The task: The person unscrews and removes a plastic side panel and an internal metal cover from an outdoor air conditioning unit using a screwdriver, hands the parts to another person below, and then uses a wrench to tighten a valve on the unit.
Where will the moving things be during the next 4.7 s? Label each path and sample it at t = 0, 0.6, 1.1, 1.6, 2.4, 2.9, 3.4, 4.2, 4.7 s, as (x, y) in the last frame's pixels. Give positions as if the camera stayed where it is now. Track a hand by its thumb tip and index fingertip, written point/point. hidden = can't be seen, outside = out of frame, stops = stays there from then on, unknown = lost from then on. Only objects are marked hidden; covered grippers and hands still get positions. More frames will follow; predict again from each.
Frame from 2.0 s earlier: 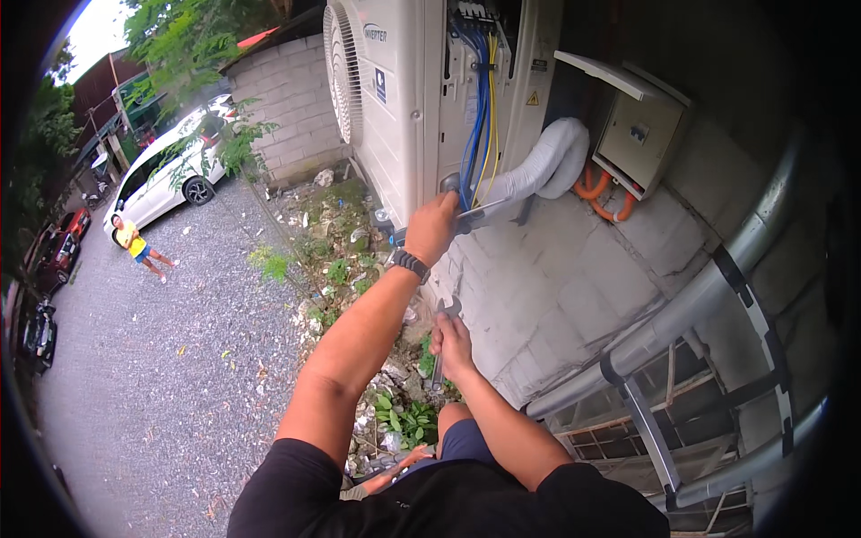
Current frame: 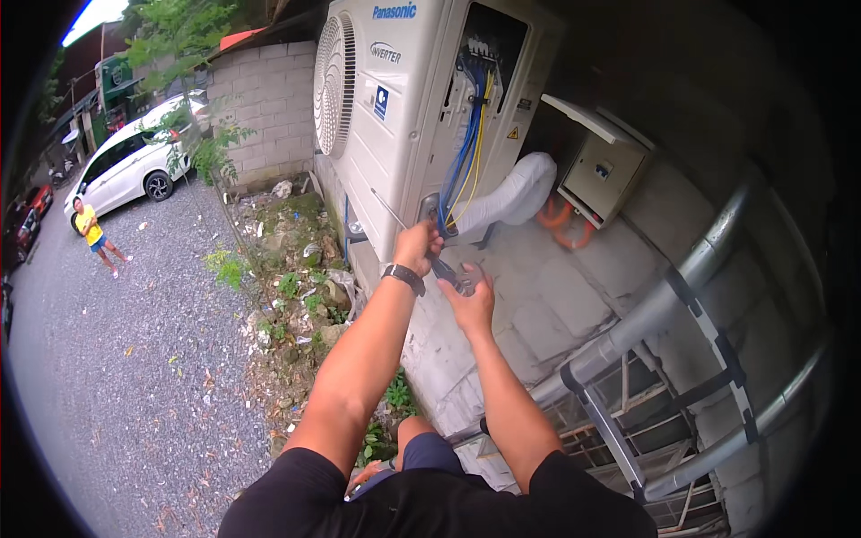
silver adjustable wrench: (467, 284) (685, 216) (650, 128) (654, 129) (470, 320) (438, 283) (446, 274) (429, 279) (430, 278)
long screwdriver with black and blue handle: (426, 250) (640, 140) hidden hidden hidden hidden hidden hidden hidden
left hand: (432, 215)/(436, 223) (412, 206)/(434, 226) (427, 214)/(432, 224) (423, 212)/(430, 219) (429, 209)/(436, 219) (435, 208)/(443, 221) (436, 209)/(443, 221) (427, 212)/(431, 225) (428, 209)/(428, 225)
right hand: (443, 281)/(471, 264) (658, 190)/(667, 195) (638, 135)/(654, 129) (640, 134)/(659, 128) (470, 280)/(465, 287) (447, 237)/(437, 249) (440, 237)/(441, 242) stops

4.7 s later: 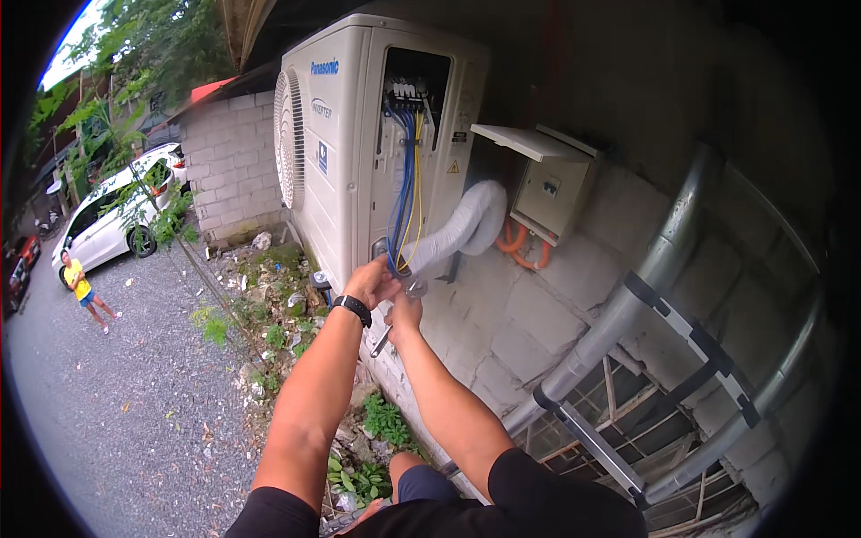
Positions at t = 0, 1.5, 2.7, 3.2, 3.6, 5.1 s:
silver adjustable wrench: (397, 319) (400, 309) (410, 311) (397, 319) (407, 309) (376, 363)
left hand: (386, 252)/(388, 267) (391, 253)/(391, 265) (395, 254)/(400, 267) (389, 256)/(396, 266) (392, 253)/(399, 265) (357, 358)/(367, 356)
right hand: (396, 282)/(398, 284) (395, 281)/(408, 275) (401, 282)/(407, 280) (398, 284)/(399, 285) (398, 282)/(405, 279) (362, 365)/(372, 348)

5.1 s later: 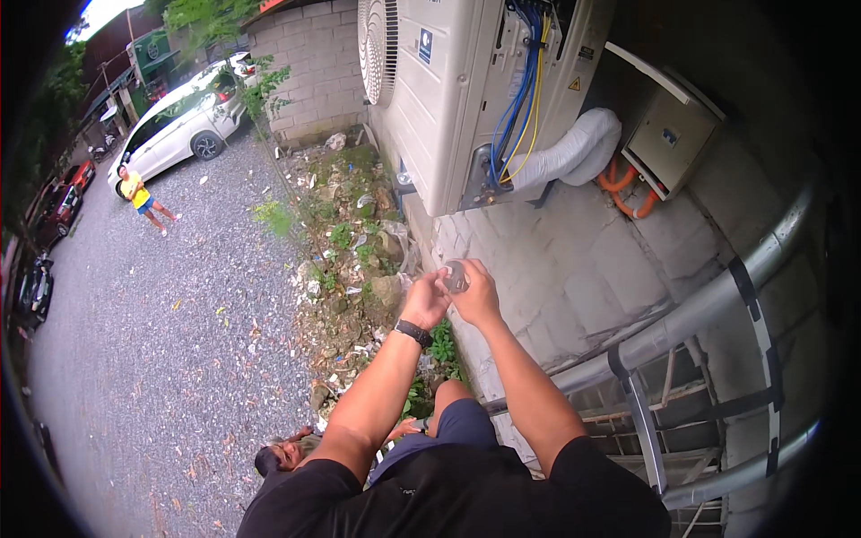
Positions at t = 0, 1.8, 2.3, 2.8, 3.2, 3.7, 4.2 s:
silver adjustable wrench: (453, 281) (543, 176) (548, 185) (519, 174) (524, 181) (532, 183) (547, 191)
right hand: (440, 282)/(454, 264) (524, 185)/(532, 178) (518, 181)/(525, 180) (504, 184)/(518, 172) (507, 185)/(519, 168) (512, 186)/(521, 174) (521, 193)/(529, 192)

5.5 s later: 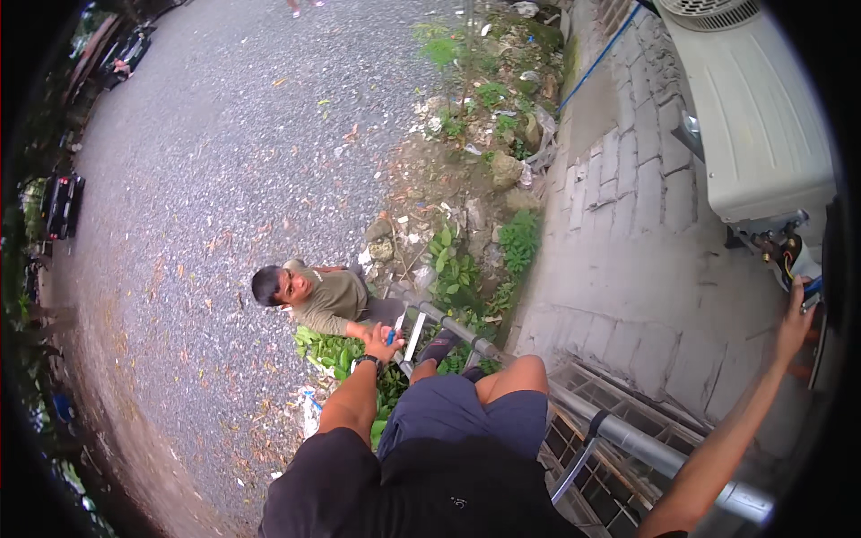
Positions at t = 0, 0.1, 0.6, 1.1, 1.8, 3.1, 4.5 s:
silver adjustable wrench: (810, 296) (793, 260) (782, 270) (706, 288) (766, 207) (819, 213) (821, 201)
blue three-way hex key: (390, 336) (364, 347) (506, 295) (693, 332) (736, 343) (727, 352) (718, 298)
left hand: (404, 343)/(376, 322) (378, 347)/(361, 337) (505, 277)/(502, 283) (711, 297)/(700, 321) (760, 274)/(781, 226) (799, 217)/(808, 233) (796, 212)/(808, 225)
right hand: (798, 276)/(799, 273) (780, 235)/(781, 239) (774, 245)/(777, 245) (699, 302)/(713, 286) (738, 352)/(743, 343) (725, 353)/(733, 323) (750, 302)/(723, 273)

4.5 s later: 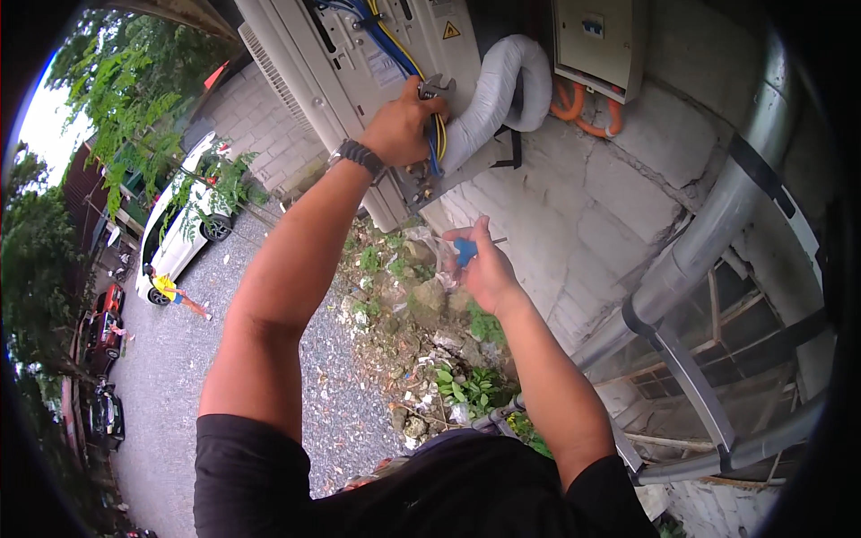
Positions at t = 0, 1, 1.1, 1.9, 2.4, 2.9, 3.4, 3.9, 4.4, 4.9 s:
silver adjustable wrench: (426, 93) (421, 93) (425, 91) (442, 94) (439, 100) (446, 95) (454, 94) stops
blue three-way hex key: (464, 250) (439, 215) (435, 203) (425, 187) (439, 183) (430, 183) (434, 183) (418, 186) (426, 191) (432, 184)
left hand: (427, 136)/(445, 118) (420, 133)/(438, 117) (424, 131)/(441, 114) (434, 132)/(452, 114) (437, 155)/(440, 126) (422, 154)/(447, 124) (440, 124)/(450, 114) stops
right hand: (484, 216)/(450, 237) (420, 216)/(431, 203) (419, 201)/(434, 190) (422, 190)/(430, 177) (434, 187)/(454, 175) (425, 193)/(445, 173) (417, 183)/(437, 179) (441, 213)/(427, 192) (428, 211)/(431, 188) (447, 191)/(453, 175)

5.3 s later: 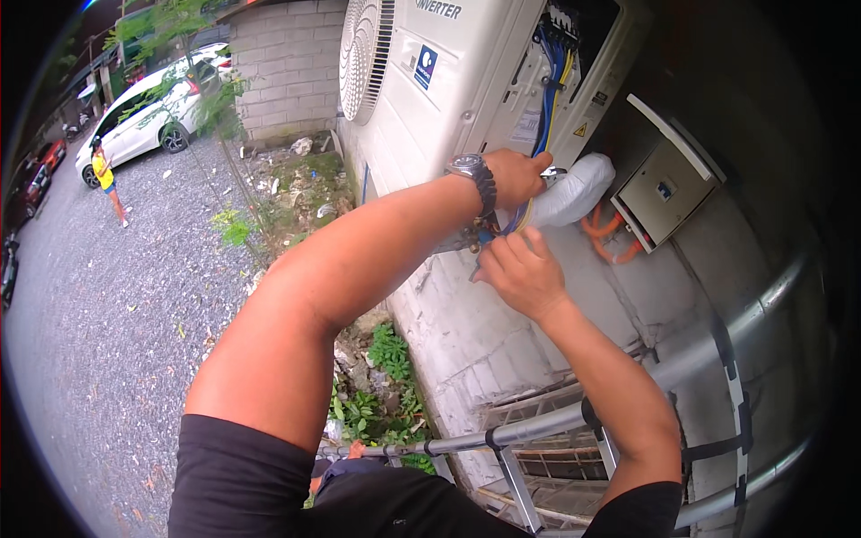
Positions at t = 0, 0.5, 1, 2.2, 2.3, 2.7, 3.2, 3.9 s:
right hand: (482, 274)/(492, 255) (512, 243)/(503, 244) (486, 270)/(494, 252) (486, 246)/(492, 249) (522, 245)/(498, 254) (477, 277)/(489, 254) (499, 250)/(503, 249) (498, 244)/(491, 255)

